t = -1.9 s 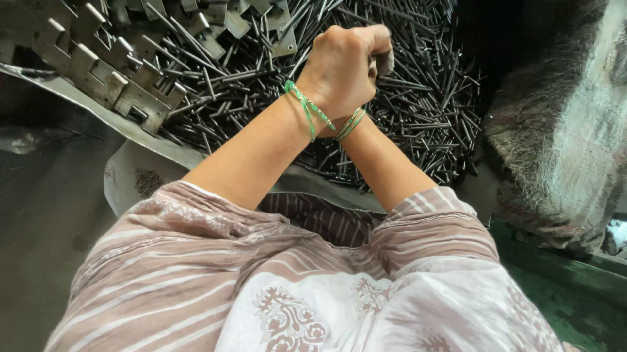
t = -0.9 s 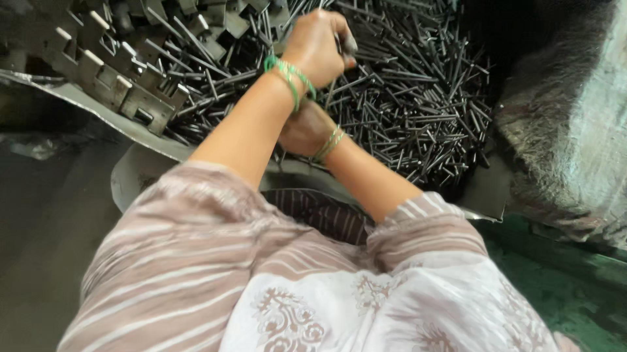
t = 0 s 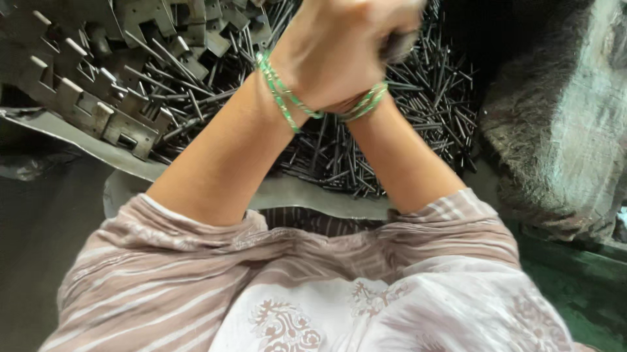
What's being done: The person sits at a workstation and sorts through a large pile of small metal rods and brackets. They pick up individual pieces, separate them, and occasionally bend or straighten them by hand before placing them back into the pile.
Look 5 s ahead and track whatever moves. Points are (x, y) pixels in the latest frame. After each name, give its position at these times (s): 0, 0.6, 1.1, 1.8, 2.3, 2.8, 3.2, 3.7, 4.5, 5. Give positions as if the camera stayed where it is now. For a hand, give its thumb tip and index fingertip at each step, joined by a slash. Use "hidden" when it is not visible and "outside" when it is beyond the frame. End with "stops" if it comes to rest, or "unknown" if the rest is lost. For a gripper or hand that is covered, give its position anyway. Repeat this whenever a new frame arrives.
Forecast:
left hand: (373, 39)/(388, 37) (388, 80)/(385, 67) (391, 24)/(394, 23) (387, 78)/(390, 76) (409, 59)/(408, 54) unknown
right hand: (288, 79)/(278, 56) (301, 116)/(306, 88) (306, 102)/(308, 88) (310, 115)/(314, 105) (327, 105)/(329, 91) (310, 88)/(308, 62) (306, 113)/(303, 90) (307, 119)/(309, 97) (322, 92)/(318, 79) (314, 93)/(315, 92)

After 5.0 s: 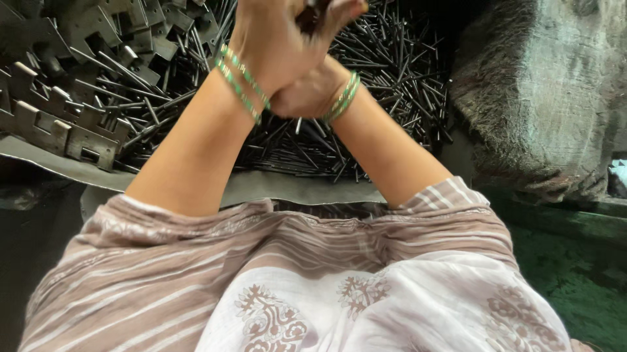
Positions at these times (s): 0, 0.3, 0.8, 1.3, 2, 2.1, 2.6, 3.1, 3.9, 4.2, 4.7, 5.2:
U-shaped metal tongs: hidden (222, 91) (266, 146) (380, 118) (362, 108) (363, 112) (330, 104) (376, 118) (349, 114) (340, 123) (265, 125) (172, 151)
right hand: (274, 91)/(275, 90) (295, 154)/(289, 137) (310, 167)/(294, 172) (359, 145)/(371, 92) (355, 108)/(357, 95) (352, 108)/(357, 95) (339, 124)/(356, 100) (350, 118)/(367, 80) (342, 117)/(357, 100) (307, 127)/(326, 98) (245, 147)/(244, 114) (170, 176)/(136, 133)

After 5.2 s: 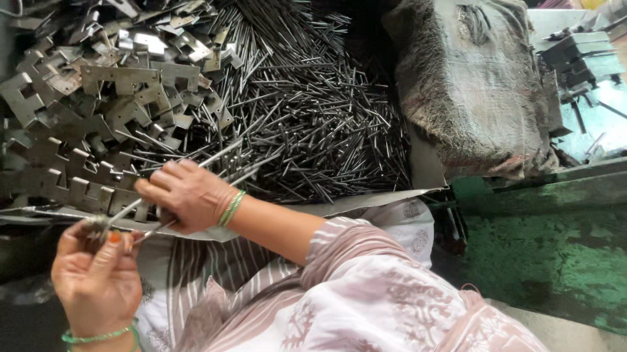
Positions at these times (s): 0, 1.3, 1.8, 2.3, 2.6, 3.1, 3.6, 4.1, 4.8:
U-shaped metal tongs: (171, 194) (249, 162) (152, 204) (127, 194) (126, 185) (125, 184) (125, 189) (118, 195) (118, 198)
left hand: (121, 238)/(108, 227) (225, 192)/(211, 177) (95, 242)/(87, 241) (76, 209)/(61, 204) (85, 203)/(84, 193) (96, 201)/(98, 195) (102, 201)/(102, 196) (97, 208)/(98, 201) (101, 212)/(100, 206)
right hand: (172, 217)/(141, 183) (236, 175)/(235, 147) (164, 210)/(138, 186) (331, 118)/(341, 115) (328, 129)/(349, 135) (324, 133)/(351, 125) (339, 127)/(356, 113) (340, 122)/(351, 105) (321, 123)/(341, 111)

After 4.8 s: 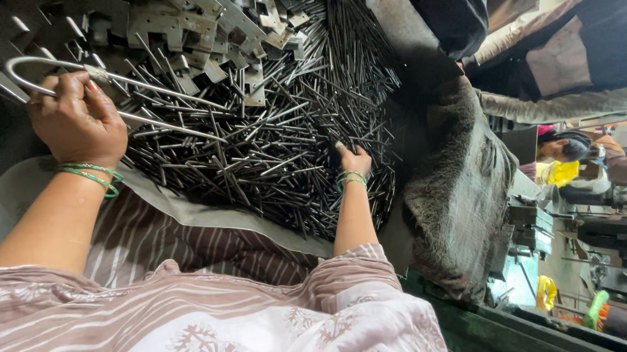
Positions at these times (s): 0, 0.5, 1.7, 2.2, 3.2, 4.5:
U-shaped metal tongs: (116, 98) (116, 100) (125, 84) (118, 86) (122, 82) (238, 137)
handful of dark metal rods: hidden (356, 155) (367, 191) (336, 156) (282, 204) hidden
left hand: (85, 101)/(89, 94) (83, 102)/(88, 95) (77, 84)/(80, 76) (84, 81)/(87, 76) (84, 74)/(85, 75) (230, 137)/(216, 118)
right hand: (338, 147)/(356, 147) (358, 141)/(363, 143) (379, 208)/(382, 197) (346, 185)/(349, 172) (289, 217)/(291, 204) (304, 202)/(310, 193)

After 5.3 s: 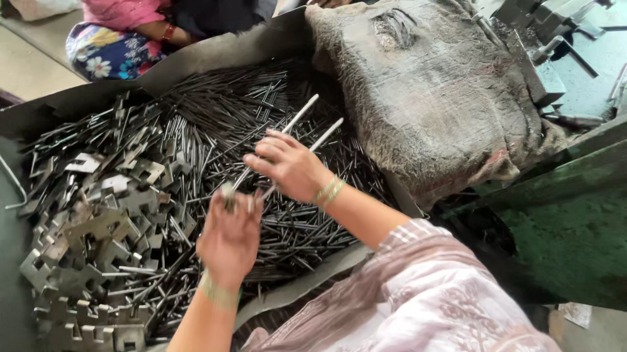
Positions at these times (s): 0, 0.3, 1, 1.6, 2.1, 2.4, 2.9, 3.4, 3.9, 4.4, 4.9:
U-shaped metal tongs: (281, 152) (305, 136) (295, 189) (218, 257) (182, 291) (219, 243) (330, 177) (294, 186) (204, 237) (169, 269) (305, 182)
left hand: (218, 217)/(229, 200) (265, 146)/(271, 143) (261, 213)/(260, 207) (175, 304)/(177, 297) outside/(134, 343) (185, 294)/(173, 283) (335, 178)/(320, 168) (293, 187)/(280, 179) (172, 268)/(159, 261) (123, 319)/(110, 322) (317, 186)/(305, 176)
right hand: (271, 173)/(250, 158) (300, 142)/(289, 134) (279, 208)/(277, 176) (212, 280)/(202, 248) (175, 317)/(150, 303) (205, 268)/(175, 241) (320, 195)/(325, 186) (282, 202)/(287, 188) (193, 272)/(173, 249) (161, 304)/(129, 281) (301, 198)/(302, 188)

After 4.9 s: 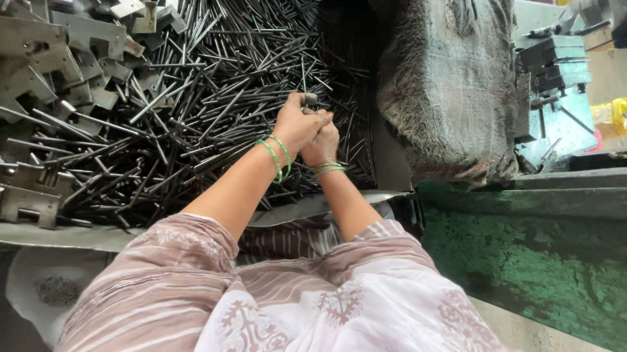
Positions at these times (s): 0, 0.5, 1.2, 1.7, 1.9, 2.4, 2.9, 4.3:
U-shaped metal tongs: (312, 108) (237, 143) (131, 161) (239, 58) (260, 60) (261, 96) (194, 162) (256, 114)
left hand: (331, 116)/(315, 101) (262, 149)/(243, 128) (62, 222)/(32, 194) (130, 187)/(85, 160) (146, 187)/(115, 169) (151, 184)/(133, 172) (151, 189)/(139, 169) (152, 190)/(139, 180)
right hand: (296, 124)/(301, 114) (228, 142)/(243, 131) (108, 204)/(78, 171) (231, 62)/(217, 40) (241, 55)/(243, 37) (249, 90)/(258, 80) (141, 191)/(151, 167) (249, 101)/(252, 95)

